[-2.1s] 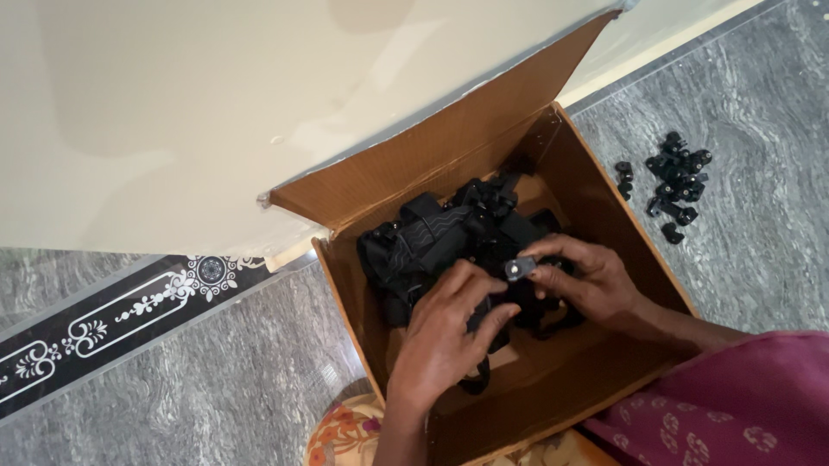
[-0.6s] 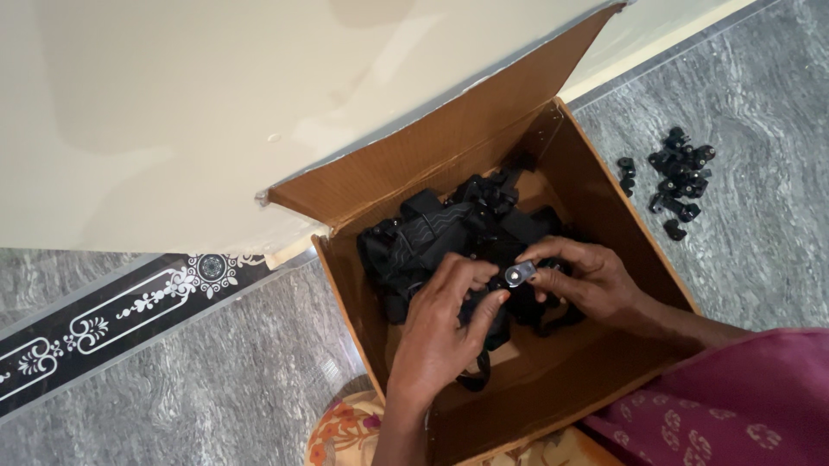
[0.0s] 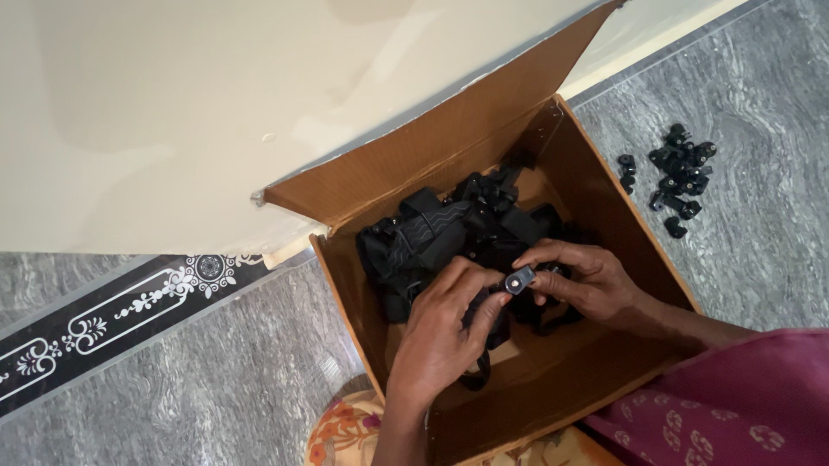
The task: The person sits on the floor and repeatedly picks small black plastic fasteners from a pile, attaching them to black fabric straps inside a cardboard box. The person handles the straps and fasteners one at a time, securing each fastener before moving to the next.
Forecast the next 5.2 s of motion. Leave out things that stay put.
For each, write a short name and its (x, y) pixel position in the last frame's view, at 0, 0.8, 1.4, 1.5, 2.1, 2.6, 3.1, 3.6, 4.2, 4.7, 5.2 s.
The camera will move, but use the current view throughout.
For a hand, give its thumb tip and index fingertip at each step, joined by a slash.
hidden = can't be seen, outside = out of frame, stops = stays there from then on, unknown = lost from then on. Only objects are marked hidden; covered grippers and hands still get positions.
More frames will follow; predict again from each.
left hand: (503, 299)/(502, 281) (497, 291)/(494, 273) (511, 304)/(503, 262) (515, 308)/(504, 260) (502, 303)/(501, 260) (494, 295)/(500, 269) (502, 302)/(509, 271) (504, 302)/(508, 272) (503, 298)/(509, 278) (506, 303)/(511, 279) (509, 301)/(507, 274)
right hand: (537, 281)/(518, 266) (535, 281)/(517, 268) (531, 282)/(514, 270) (532, 283)/(516, 270) (532, 286)/(517, 273) (532, 292)/(522, 267) (524, 300)/(517, 281) (524, 298)/(517, 282) (525, 294)/(519, 282) (527, 292)/(521, 281) (531, 289)/(527, 283)

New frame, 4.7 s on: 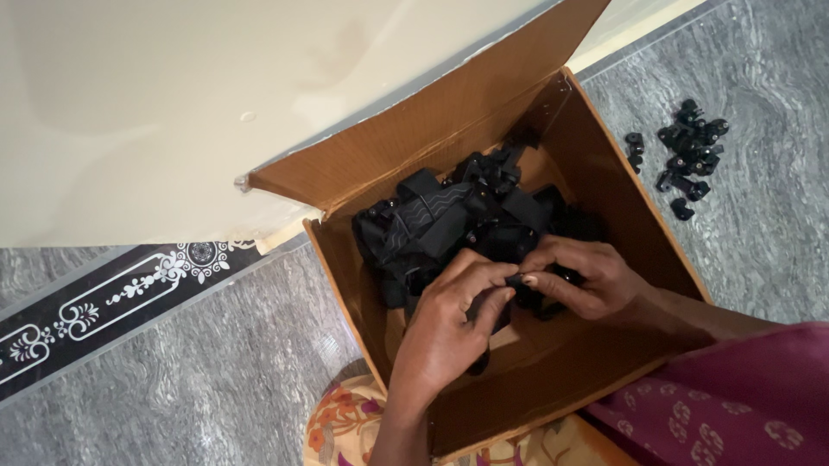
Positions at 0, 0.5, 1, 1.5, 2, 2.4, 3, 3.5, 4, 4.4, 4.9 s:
black plastic fastener with metal nut: (516, 280) (517, 277) (518, 277) (513, 282) (514, 284) (516, 281) (536, 248) (538, 250) (532, 252) (534, 259) (543, 258)
left hand: (511, 294)/(517, 269) (514, 292)/(512, 263) (514, 289)/(511, 272) (515, 299)/(512, 272) (514, 296)/(513, 280) (511, 296)/(506, 280) (499, 266)/(493, 249) (536, 277)/(541, 246) (523, 268)/(529, 251) (531, 277)/(536, 264) (536, 274)/(532, 258)
right hand: (532, 281)/(526, 270) (536, 277)/(532, 272) (534, 280)/(529, 271) (534, 282)/(528, 273) (532, 282)/(528, 273) (534, 277)/(529, 270) (548, 254)/(522, 236) (539, 257)/(522, 233) (541, 260)/(522, 237) (547, 252)/(531, 235) (557, 257)/(537, 238)

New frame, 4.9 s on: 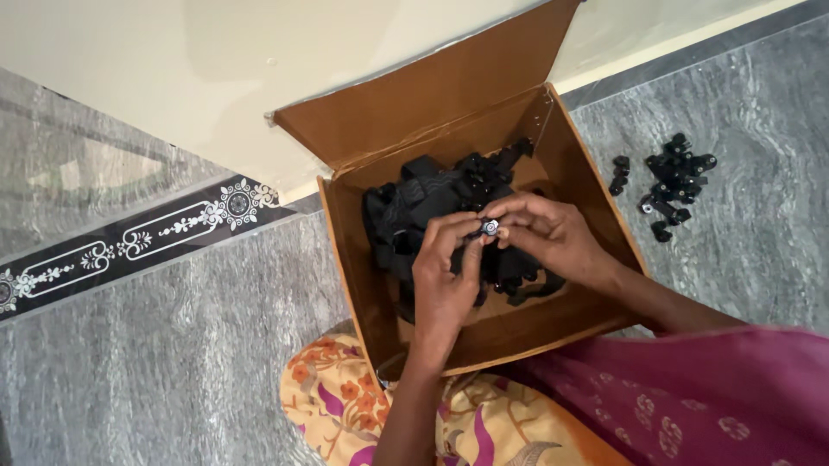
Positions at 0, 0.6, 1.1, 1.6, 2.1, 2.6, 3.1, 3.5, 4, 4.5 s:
black plastic fastener with metal nut: (490, 228) (482, 226) (481, 232) (481, 237) (485, 235) (485, 236) (475, 236) (478, 238) (482, 238) (487, 243)
right hand: (506, 232)/(491, 214) (499, 237)/(491, 210) (499, 241)/(495, 212) (496, 246)/(488, 225) (497, 246)/(491, 223) (501, 235)/(490, 220) (493, 244)/(488, 225) (492, 249)/(494, 231) (492, 254)/(481, 222) (493, 256)/(494, 234)

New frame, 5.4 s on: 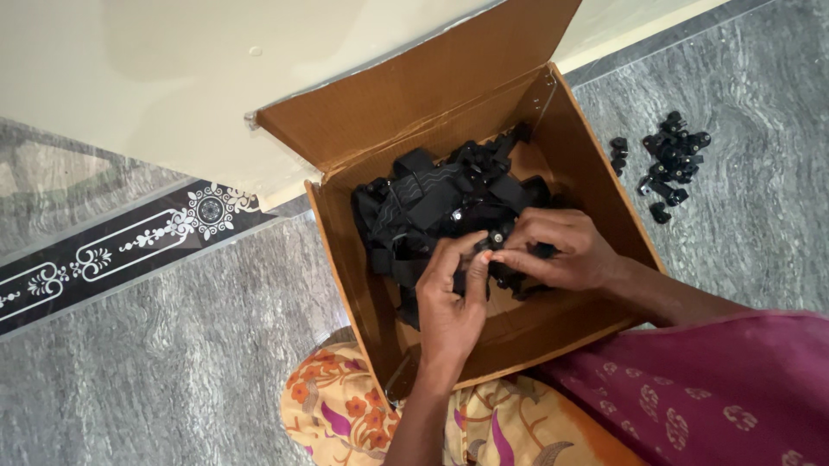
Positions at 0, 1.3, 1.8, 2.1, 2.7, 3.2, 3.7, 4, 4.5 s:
right hand: (502, 258)/(508, 249) (499, 270)/(520, 246) (504, 263)/(492, 226) (505, 258)/(493, 228) (504, 256)/(509, 243) (504, 264)/(494, 225) (503, 263)/(505, 241) (503, 258)/(513, 247) (503, 262)/(493, 233)

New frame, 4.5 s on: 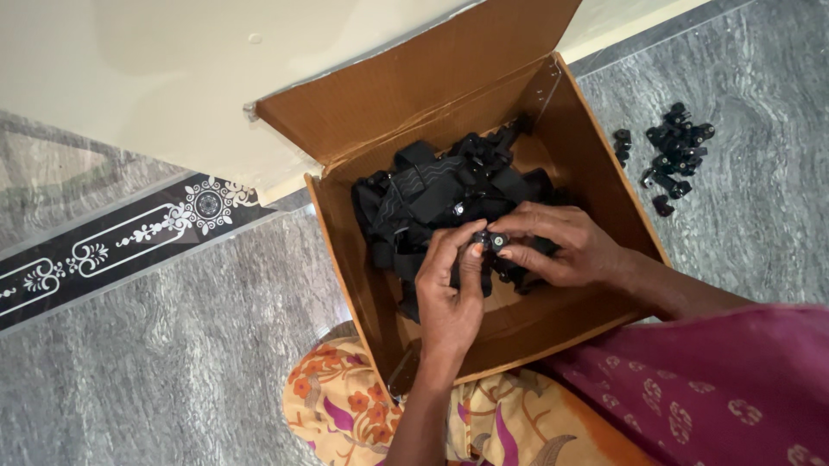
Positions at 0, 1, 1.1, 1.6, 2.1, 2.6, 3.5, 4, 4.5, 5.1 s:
black plastic fastener with metal nut: (495, 241) (500, 237) (500, 238) (497, 236) (498, 239) (500, 238) (497, 242) (521, 218) hidden hidden
left hand: (478, 244)/(484, 223) (489, 249)/(487, 229) (492, 248)/(488, 228) (482, 246)/(482, 225) (479, 246)/(484, 227) (484, 249)/(486, 228) (487, 244)/(483, 229) (473, 243)/(473, 235) (460, 242)/(464, 235) (486, 246)/(489, 237)
right hand: (506, 256)/(496, 226) (509, 249)/(514, 231) (510, 250)/(518, 234) (508, 252)/(498, 213) (506, 253)/(503, 226) (507, 256)/(514, 234) (505, 256)/(511, 248) (520, 217)/(519, 207) (687, 120)/(711, 95) (662, 227)/(724, 190)

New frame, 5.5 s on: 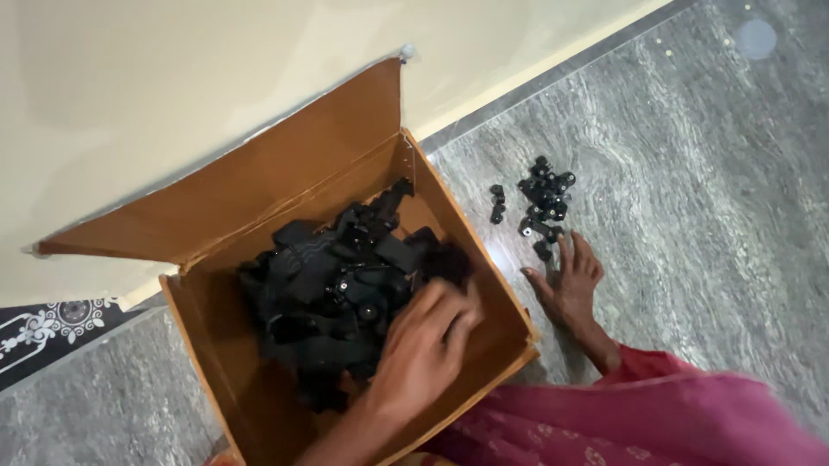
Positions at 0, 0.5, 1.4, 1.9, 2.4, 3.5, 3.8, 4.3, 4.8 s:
small black plastic fastener: (543, 251) (543, 251) (535, 257) (534, 255) hidden (334, 260) hidden hidden hidden
short cluster of black plastic fasteners: (497, 203) (486, 207) (468, 214) hidden hidden (298, 322) (274, 372) outside (285, 451)
open cardboard box of black straps: (345, 311) (345, 311) (345, 311) (345, 311) (345, 311) (345, 311) (345, 311) (321, 333) (318, 316)
left hand: (465, 316)/(467, 310) (517, 210)/(527, 192) (495, 229)/(497, 221) (504, 218)/(500, 215) (517, 188)/(511, 158) (270, 306)/(294, 297) (240, 327)/(249, 335) (229, 460)/(250, 447) (300, 445)/(279, 424)
right hand: (526, 274)/(561, 237) (524, 266)/(544, 235) (529, 252)/(536, 246) (525, 250)/(533, 246) (570, 251)/(575, 252) (301, 242)/(303, 266) (301, 294)/(327, 305) (392, 431)/(399, 392) (395, 432)/(390, 389)

